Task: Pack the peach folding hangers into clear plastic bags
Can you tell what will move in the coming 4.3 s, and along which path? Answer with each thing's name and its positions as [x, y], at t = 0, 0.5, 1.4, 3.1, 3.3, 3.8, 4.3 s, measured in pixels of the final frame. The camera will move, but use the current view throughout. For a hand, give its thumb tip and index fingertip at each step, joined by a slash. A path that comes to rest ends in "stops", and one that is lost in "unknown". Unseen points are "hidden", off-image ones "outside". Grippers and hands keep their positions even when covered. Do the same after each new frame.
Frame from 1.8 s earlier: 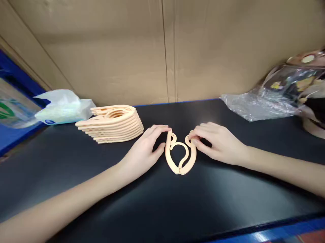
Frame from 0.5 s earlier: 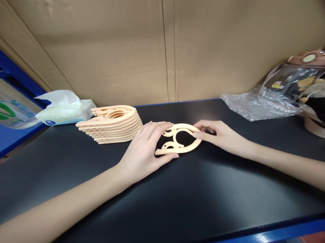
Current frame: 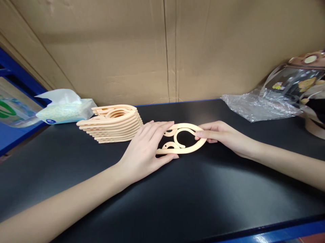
peach folding hanger: [183, 138] [186, 138] [104, 104] [102, 107] stops
left hand: [177, 154]/[176, 126] [177, 152]/[180, 124] [95, 110]/[100, 93] [126, 114]/[130, 85] [167, 154]/[175, 126] [173, 164]/[177, 140] [173, 164]/[178, 141]
right hand: [194, 134]/[197, 142] [202, 119]/[196, 129] [197, 133]/[192, 123] [197, 133]/[191, 124] [196, 133]/[191, 123] [198, 131]/[194, 120] [242, 99]/[253, 112]

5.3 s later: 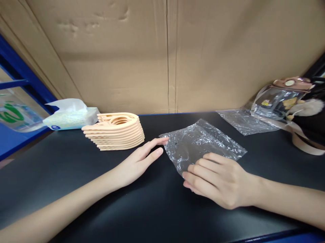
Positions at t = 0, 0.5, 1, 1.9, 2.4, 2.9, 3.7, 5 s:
clear plastic bag: [202, 147] [201, 151] [205, 160] [205, 165] [208, 172] [203, 174] [198, 175] [185, 172]
left hand: [164, 149]/[170, 141] [161, 140]/[167, 136] [167, 149]/[168, 138] [169, 164]/[167, 137] [167, 172]/[168, 146] [161, 186]/[162, 145] [159, 196]/[160, 147] [114, 139]/[116, 102]
right hand: [189, 182]/[185, 178] [189, 191]/[194, 193] [190, 217]/[193, 208] [198, 203]/[185, 180] [215, 147]/[227, 149] unknown

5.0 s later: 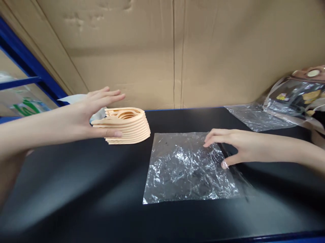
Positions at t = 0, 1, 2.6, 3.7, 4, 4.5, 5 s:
peach folding hanger: [121, 116] [148, 116] [232, 140] [197, 150] [187, 150] [182, 148] [179, 148]
clear plastic bag: [192, 167] [191, 165] hidden [200, 172] [202, 172] [200, 171] [197, 171]
left hand: [121, 131]/[122, 94] [148, 133]/[136, 89] unknown
right hand: [221, 168]/[204, 150] [220, 141]/[213, 127] [240, 149]/[225, 129] [214, 157]/[202, 128] [205, 156]/[199, 128] [201, 153]/[197, 130] [204, 148]/[197, 130]

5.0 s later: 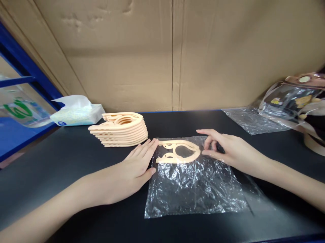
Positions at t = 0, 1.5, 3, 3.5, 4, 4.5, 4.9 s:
peach folding hanger: [119, 122] [140, 127] [194, 169] [191, 167] [219, 146] [243, 150] [224, 179]
left hand: [155, 166]/[156, 141] [141, 144]/[140, 109] [176, 184]/[187, 151] [176, 182]/[183, 148] [167, 167]/[180, 150] [151, 163]/[170, 168] [151, 164]/[170, 168]
right hand: [203, 151]/[196, 134] [212, 137]/[206, 132] [205, 165]/[209, 170] [207, 195]/[195, 146] [223, 161]/[214, 129] [253, 157]/[231, 132] [239, 192]/[210, 155]

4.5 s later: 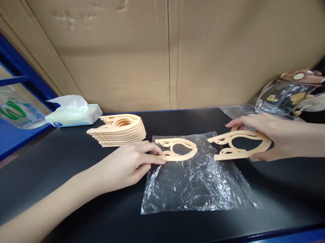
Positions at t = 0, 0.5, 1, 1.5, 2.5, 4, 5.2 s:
peach folding hanger: [241, 145] [222, 175] [212, 177] [195, 180] [178, 177] [181, 180] [181, 180]
left hand: [148, 160]/[168, 165] [148, 161]/[168, 165] [165, 186]/[168, 155] [165, 192]/[175, 153] [170, 200]/[176, 152] [169, 205]/[175, 154] [170, 205]/[177, 156]
right hand: [251, 152]/[229, 128] [238, 186]/[208, 151] [235, 182]/[205, 142] [225, 182]/[197, 143] [207, 177]/[191, 143] [208, 181]/[187, 139] [210, 187]/[186, 140]

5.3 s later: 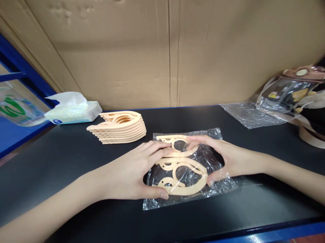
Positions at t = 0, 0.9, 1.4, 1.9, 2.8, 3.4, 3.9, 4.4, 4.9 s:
clear plastic bag: [190, 169] [193, 167] [199, 170] [199, 170] [199, 170] [199, 170] [199, 170] [195, 169] [196, 167]
peach folding hanger: [117, 120] [117, 120] [117, 120] [117, 118] [181, 157] [186, 149] [216, 138] [237, 141] [200, 143]
left hand: [169, 199]/[177, 153] [167, 196]/[174, 144] [124, 130]/[123, 94] [129, 127]/[126, 108] [178, 180]/[178, 139] [173, 166]/[173, 133] [165, 155]/[168, 134] [152, 145]/[162, 137] [153, 145]/[161, 138]
right hand: [209, 183]/[186, 137] [208, 153]/[194, 125] [221, 131]/[207, 116] [221, 129]/[209, 116] [204, 160]/[193, 137] [203, 171]/[194, 130] [224, 152]/[211, 110] [245, 145]/[224, 116] [209, 157]/[200, 118]

